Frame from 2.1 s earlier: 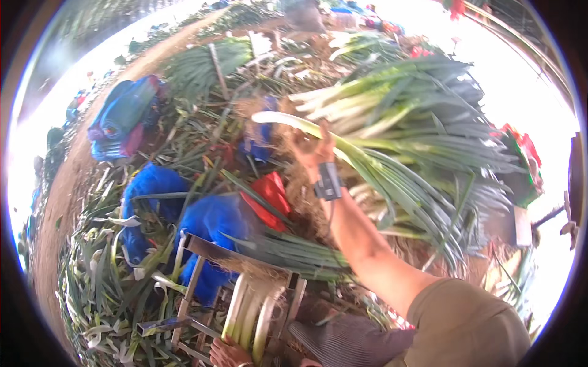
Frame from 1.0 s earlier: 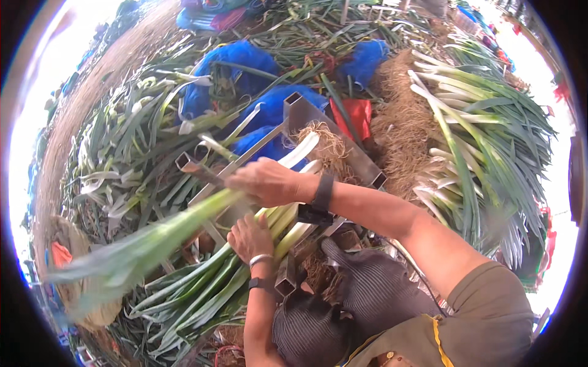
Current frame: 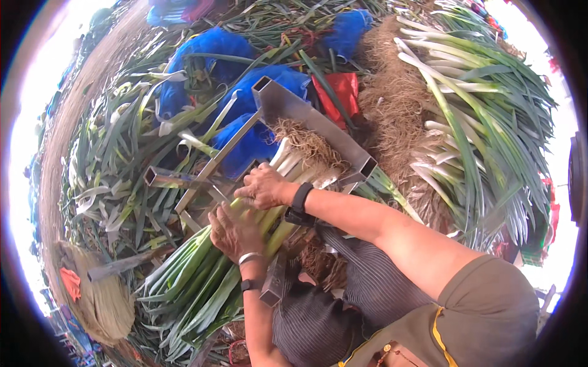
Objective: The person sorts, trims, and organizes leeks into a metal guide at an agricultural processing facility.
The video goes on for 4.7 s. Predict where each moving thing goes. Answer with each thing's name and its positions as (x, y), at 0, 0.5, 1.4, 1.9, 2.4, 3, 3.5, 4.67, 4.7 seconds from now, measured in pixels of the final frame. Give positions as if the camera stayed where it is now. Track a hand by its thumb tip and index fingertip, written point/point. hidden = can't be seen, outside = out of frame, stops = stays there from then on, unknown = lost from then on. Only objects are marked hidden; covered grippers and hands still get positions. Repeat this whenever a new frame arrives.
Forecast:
leek with curved white stalk: (237, 207) (242, 204) (248, 192) (248, 192) (248, 192) hidden hidden hidden hidden
long leek with green leaves: (467, 97) (467, 97) (467, 97) (472, 102) (484, 39) (147, 196) (218, 202) (230, 200) (230, 200)
left hand: (247, 211)/(223, 203) (246, 213)/(228, 203) (242, 211)/(228, 202) (240, 212)/(227, 203) (243, 211)/(230, 201) (252, 207)/(237, 201) (251, 208)/(236, 205) (228, 204)/(220, 202) (228, 204)/(220, 203)
right hand: (244, 202)/(241, 196) (255, 187)/(263, 179) (307, 106)/(303, 88) (454, 79)/(444, 82) (448, 10)/(455, 10) (203, 183)/(158, 167) (235, 193)/(222, 191) (241, 183)/(242, 179) (243, 178)/(243, 174)

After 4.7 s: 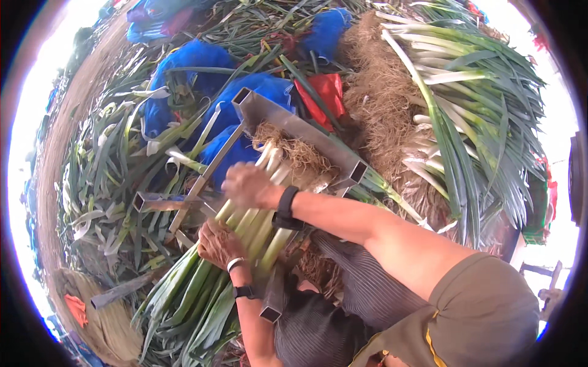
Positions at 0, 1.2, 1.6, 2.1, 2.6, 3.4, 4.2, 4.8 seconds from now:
long straight leek with dark leaves: (431, 103) (431, 103) (431, 103) (425, 92) (448, 95) (151, 235) (205, 219) (203, 216)
right hand: (231, 193)/(232, 189) (329, 47)/(316, 55) (389, 148)/(383, 145) (432, 93)/(417, 88) (457, 92)/(445, 82) (175, 254)/(155, 243) (220, 211)/(205, 206) (216, 203)/(210, 201)

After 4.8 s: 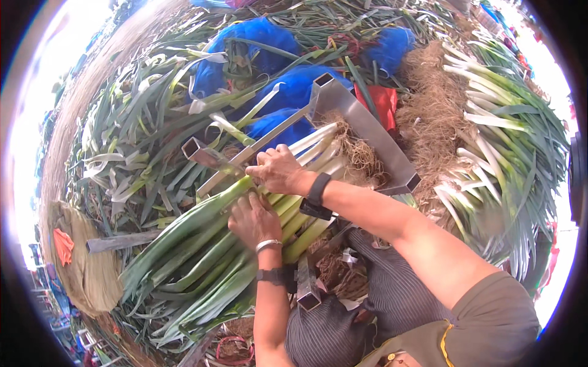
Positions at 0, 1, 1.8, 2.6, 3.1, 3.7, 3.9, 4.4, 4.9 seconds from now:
long straight leek with dark leaves: (241, 186) (236, 192) (252, 181) (267, 176) (267, 176) (267, 176) (267, 176) hidden hidden
thick leek with bushy roots: (503, 123) (503, 123) (503, 123) (503, 123) (502, 120) (487, 130) (499, 85) (310, 8) (223, 183)
left hand: (262, 196)/(252, 192) (259, 201)/(252, 198) (246, 184)/(234, 191) (253, 181)/(240, 190) (244, 186)/(233, 195) (250, 184)/(239, 193) (250, 183)/(241, 193) (257, 183)/(245, 186) (259, 180)/(246, 187)
right hand: (258, 178)/(252, 174) (248, 188)/(247, 187) (263, 173)/(272, 168) (489, 120)/(495, 130) (496, 106)/(489, 108) (475, 122)/(471, 117) (494, 70)/(490, 70) (246, 107)/(256, 16) (255, 171)/(232, 159)

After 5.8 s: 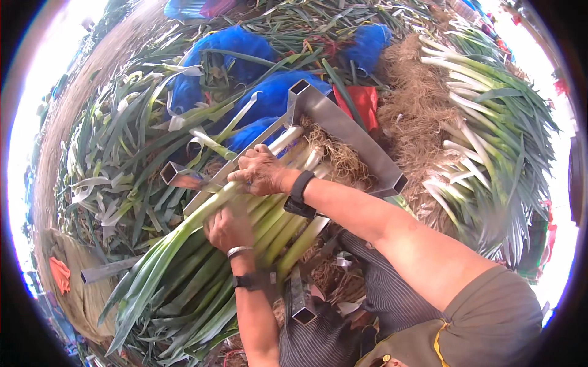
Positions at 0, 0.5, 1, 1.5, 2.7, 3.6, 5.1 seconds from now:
leek with broad drooping leaves: hidden hidden hidden hidden (491, 119) (483, 113) (291, 41)
left hand: (240, 202)/(227, 203) (225, 206)/(225, 216) (218, 201)/(211, 206) (214, 202)/(211, 209) (209, 199)/(201, 207) (205, 203)/(198, 212) (219, 199)/(214, 204)
right hand: (238, 194)/(232, 182) (233, 189)/(235, 184) (234, 195)/(242, 189) (237, 196)/(233, 186) (474, 136)/(465, 134) (476, 103)/(470, 105) (253, 149)/(221, 92)

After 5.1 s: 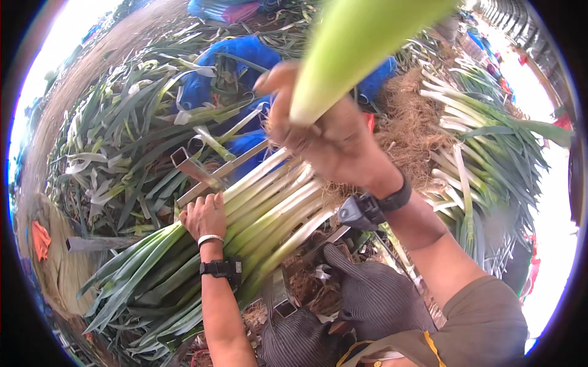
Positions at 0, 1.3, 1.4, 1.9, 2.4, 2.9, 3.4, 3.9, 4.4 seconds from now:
leek with broad drooping leaves: (340, 64) (233, 177) (235, 176) (230, 180) (233, 181) (232, 182) (231, 184) (233, 184) (230, 189)
left hand: (226, 187)/(219, 191) (229, 189)/(218, 193) (229, 189)/(217, 193) (229, 191)/(220, 195) (229, 195)/(221, 199) (231, 197)/(223, 199) (222, 201)/(218, 201) (226, 204)/(219, 204) (215, 187)/(208, 193)
right hand: (290, 133)/(282, 84) (276, 161)/(265, 154) (275, 162)/(270, 156) (272, 169)/(274, 159) (265, 168)/(272, 162) (271, 168)/(279, 161) (271, 165)/(282, 161) (268, 169)/(273, 166) (267, 167)/(275, 165)

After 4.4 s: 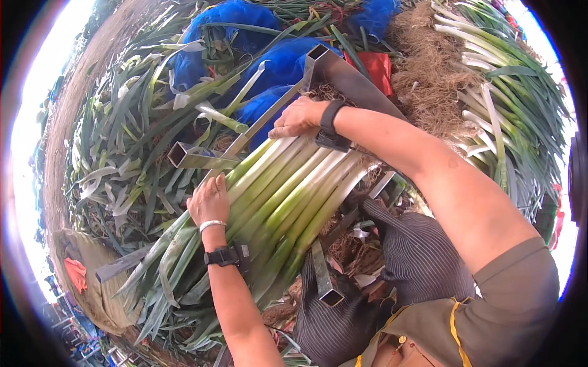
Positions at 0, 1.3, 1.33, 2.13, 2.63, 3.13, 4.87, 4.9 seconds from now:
leek with broad drooping leaves: (239, 171) (223, 179) (223, 179) hidden hidden hidden hidden hidden
slender leek with dark leaves: hidden hidden hidden (417, 176) (417, 176) (411, 180) (180, 215) (163, 222)
left hand: (221, 177)/(216, 184) (185, 218)/(175, 207) (183, 220)/(173, 209) (174, 241)/(162, 227) (229, 260)/(210, 237) (273, 269)/(254, 242) (153, 286)/(146, 258) (140, 292)/(126, 264)
right hand: (270, 139)/(279, 132) (274, 132)/(270, 113) (274, 131)/(271, 113) (281, 163)/(269, 134) (426, 202)/(427, 195) (422, 217)/(423, 212) (446, 243)/(446, 240) (443, 243)/(443, 241)

